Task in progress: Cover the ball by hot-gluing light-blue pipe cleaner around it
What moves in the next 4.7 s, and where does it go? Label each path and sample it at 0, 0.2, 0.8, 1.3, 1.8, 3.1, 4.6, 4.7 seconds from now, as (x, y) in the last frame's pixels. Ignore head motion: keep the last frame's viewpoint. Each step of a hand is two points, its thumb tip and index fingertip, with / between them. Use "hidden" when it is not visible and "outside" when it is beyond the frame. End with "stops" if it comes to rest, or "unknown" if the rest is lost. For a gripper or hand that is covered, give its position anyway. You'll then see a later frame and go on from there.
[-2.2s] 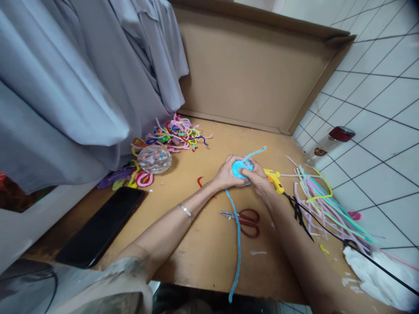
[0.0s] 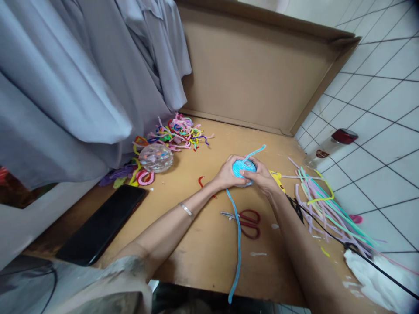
left hand: (248, 181)/(244, 161) (249, 177)/(242, 158) (243, 174)/(241, 158) (236, 168)/(240, 158) (237, 169)/(240, 159) (236, 167)/(241, 159) (247, 180)/(243, 160) (247, 180)/(243, 160)
right hand: (240, 171)/(243, 160) (252, 157)/(249, 154) (244, 167)/(245, 157) (243, 168)/(244, 157) (241, 170)/(244, 158) (239, 181)/(241, 158) (267, 167)/(271, 172) (260, 173)/(268, 175)

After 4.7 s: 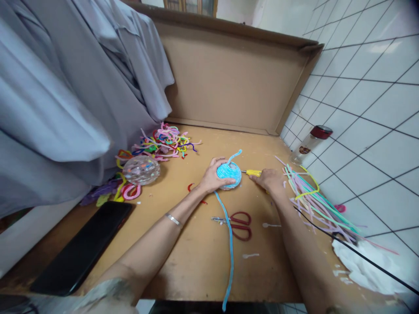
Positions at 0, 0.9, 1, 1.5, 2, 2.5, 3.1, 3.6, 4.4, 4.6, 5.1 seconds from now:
yellow hot glue gun: (258, 174) (254, 153) (252, 153) (249, 154) (249, 154) stops
right hand: (249, 174)/(257, 175) (256, 159)/(261, 155) (254, 160)/(259, 156) (252, 161)/(255, 158) (252, 162)/(256, 159) (253, 164)/(255, 161) (252, 164)/(254, 164) (254, 163)/(257, 161) (249, 164)/(256, 160) stops

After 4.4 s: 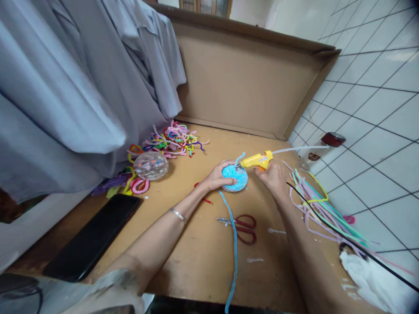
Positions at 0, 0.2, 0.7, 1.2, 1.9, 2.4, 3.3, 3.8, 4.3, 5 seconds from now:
yellow hot glue gun: (259, 160) (258, 161) (258, 161) (258, 161) (259, 162) (262, 159) (262, 158) (259, 159) (259, 165) (258, 176)

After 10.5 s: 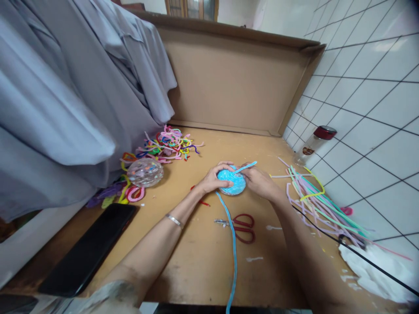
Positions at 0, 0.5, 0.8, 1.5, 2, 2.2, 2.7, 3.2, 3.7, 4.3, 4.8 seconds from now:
left hand: (233, 187)/(234, 173) (234, 187)/(235, 174) (234, 187)/(236, 174) (234, 187)/(236, 174) (234, 187)/(235, 174) (234, 187)/(235, 174) (236, 186)/(238, 171) (235, 186)/(238, 173) (236, 185)/(238, 175) (236, 183)/(238, 170) (240, 193)/(235, 174)
right hand: (243, 176)/(235, 178) (240, 175)/(230, 170) (238, 171)/(238, 172) (239, 173)/(239, 174) (238, 180)/(236, 170) (236, 185)/(231, 168) (234, 185)/(232, 171) (237, 183)/(233, 171) (240, 174)/(239, 174) stops

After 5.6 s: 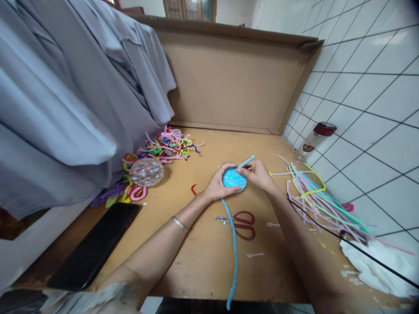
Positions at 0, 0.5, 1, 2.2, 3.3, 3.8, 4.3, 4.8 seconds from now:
yellow hot glue gun: (270, 174) (270, 174) (270, 174) hidden (254, 153) stops

